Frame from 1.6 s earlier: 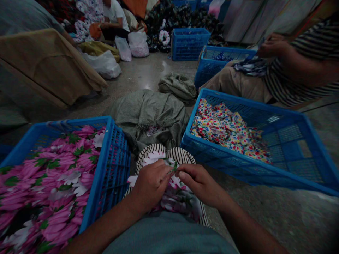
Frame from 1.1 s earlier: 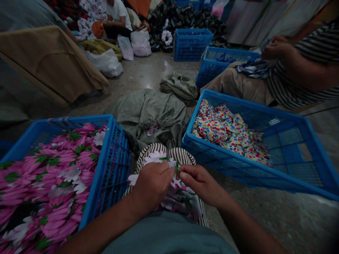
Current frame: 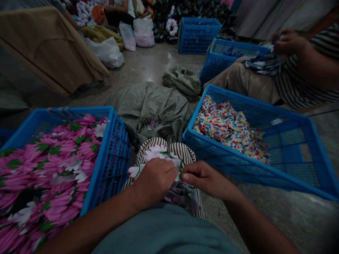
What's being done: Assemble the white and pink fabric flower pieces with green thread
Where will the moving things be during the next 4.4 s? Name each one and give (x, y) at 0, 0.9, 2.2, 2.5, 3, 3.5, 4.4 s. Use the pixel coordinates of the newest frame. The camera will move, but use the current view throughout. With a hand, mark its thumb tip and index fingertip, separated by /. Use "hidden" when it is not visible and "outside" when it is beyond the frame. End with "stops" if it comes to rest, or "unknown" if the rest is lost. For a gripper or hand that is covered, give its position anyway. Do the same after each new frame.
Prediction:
pink and white fabric flower piece: (177, 169) (175, 168) (178, 168) (175, 169) (177, 171) (179, 169) (177, 159)
left hand: (178, 174)/(177, 173) (177, 170)/(175, 172) (174, 156)/(174, 156) (170, 152)/(174, 158) (175, 160)/(180, 161) (170, 163)/(165, 157) unknown
right hand: (182, 177)/(193, 187) (180, 174)/(179, 180) (188, 161)/(188, 166) (186, 161)/(187, 168) (187, 162)/(188, 168) (190, 162)/(190, 169) (175, 166)/(180, 164)

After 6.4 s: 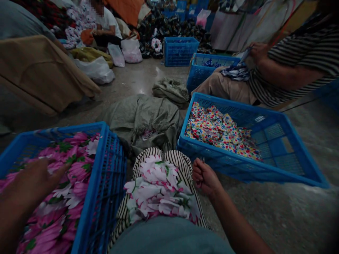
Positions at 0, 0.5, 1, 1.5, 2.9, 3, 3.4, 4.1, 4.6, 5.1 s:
pink and white fabric flower piece: (107, 176) (42, 200) stops
pink and white fabric flower piece: hidden (166, 173) (177, 180) (170, 181) (169, 174) (173, 173) (168, 181) (171, 182) (168, 184) (167, 178)
small metal thread snips: (203, 160) (196, 162) (188, 165) hidden hidden hidden hidden (186, 163) (189, 167) (192, 172)
right hand: (195, 158)/(197, 166) (171, 180)/(172, 174) (179, 168)/(178, 170) (171, 168)/(173, 171) (181, 165)/(182, 170) (182, 164)/(183, 170) (173, 168)/(169, 167) (177, 164)/(180, 170) (171, 177)/(170, 167) (180, 168)/(181, 172)

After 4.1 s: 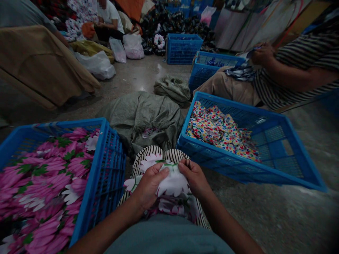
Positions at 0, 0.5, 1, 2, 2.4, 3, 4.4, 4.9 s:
pink and white fabric flower piece: (172, 181) (169, 183) (168, 178) (169, 174) (170, 175) (171, 175) (170, 178) (169, 182)
small metal thread snips: (188, 162) (190, 166) (194, 172) hidden hidden hidden hidden (179, 175)
left hand: (171, 168)/(173, 166) (170, 169)/(173, 167) (169, 170)/(172, 173) (164, 177)/(170, 177) (166, 179)/(172, 179) (168, 177)/(172, 179) (168, 176)/(170, 177) (168, 170)/(171, 173)
right hand: (178, 163)/(181, 170) (172, 176)/(171, 166) (182, 168)/(182, 171) (180, 172)/(179, 185) (180, 175)/(180, 189) (180, 178)/(178, 187) (185, 165)/(184, 180) (172, 175)/(172, 178)

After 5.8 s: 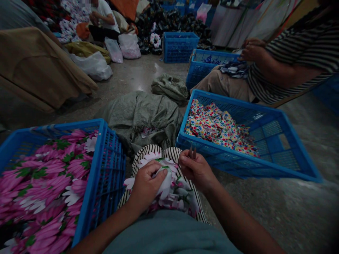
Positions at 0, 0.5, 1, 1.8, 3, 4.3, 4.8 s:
pink and white fabric flower piece: (164, 181) (166, 183) (165, 182) (169, 189) stops
small metal thread snips: (192, 152) (174, 167) (174, 165) (175, 170) (186, 162) (174, 171) (174, 173)
left hand: (168, 170)/(167, 177) (169, 169)/(171, 166) (169, 171)/(171, 167) (171, 175)/(172, 176) (170, 176)/(172, 175) stops
right hand: (180, 156)/(183, 161) (176, 171)/(173, 171) (176, 172)/(172, 170) (177, 171)/(172, 177) (183, 162)/(182, 165) (177, 175)/(176, 178) (178, 173)/(178, 181)

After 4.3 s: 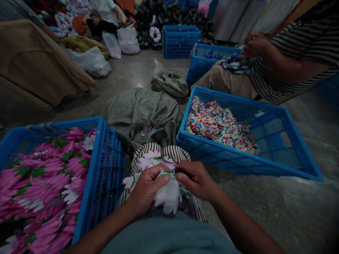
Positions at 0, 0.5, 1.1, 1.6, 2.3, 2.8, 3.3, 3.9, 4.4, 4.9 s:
pink and white fabric flower piece: (168, 190) (169, 192) (171, 177) (164, 174) (171, 167) (169, 168) (159, 169) (54, 170) (68, 162) (68, 162)
small metal thread snips: (174, 171) (173, 173) (180, 161) (186, 169) (189, 159) (189, 162) (190, 159) (191, 156) (185, 157) (178, 157)
left hand: (170, 177)/(171, 174) (172, 178)/(172, 176) (168, 168)/(173, 166) (162, 159)/(166, 167) (165, 169)/(164, 168) (161, 172)/(169, 162) (153, 156)/(160, 158) (69, 167)/(67, 167) (165, 165)/(166, 158) (162, 159)/(163, 159)
right hand: (176, 176)/(176, 178) (177, 174)/(177, 181) (181, 161)/(175, 162) (174, 178)/(175, 162) (178, 162)/(179, 164) (178, 164)/(179, 164) (168, 162)/(173, 175) (184, 156)/(184, 163) (172, 158)/(174, 161) (171, 160)/(173, 163)

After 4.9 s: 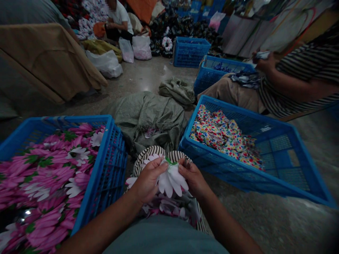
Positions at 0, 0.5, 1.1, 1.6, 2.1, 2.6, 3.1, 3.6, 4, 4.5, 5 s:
pink and white fabric flower piece: (171, 179) (166, 184) stops
small metal thread snips: (185, 163) (181, 174) (181, 169) (174, 168) (174, 171) (174, 173) (181, 170) (177, 174) (176, 174) (181, 170) (185, 175)
left hand: (171, 163)/(171, 163) (170, 165)/(169, 175) (169, 163)/(171, 170) (167, 161)/(171, 163) (168, 165)/(168, 175) (168, 167)/(168, 178) (166, 162)/(167, 165) (165, 164)/(168, 174) (166, 164)/(169, 173) (164, 163)/(168, 173) (164, 162)/(165, 175)
right hand: (178, 165)/(179, 168) (171, 174)/(172, 173) (176, 166)/(176, 169) (176, 169)/(173, 171) (174, 174)/(171, 177) (176, 173)/(176, 183) (185, 168)/(176, 172) (182, 179)/(173, 178) (180, 179)/(172, 180) (186, 173)/(179, 175) (177, 175)/(179, 181)

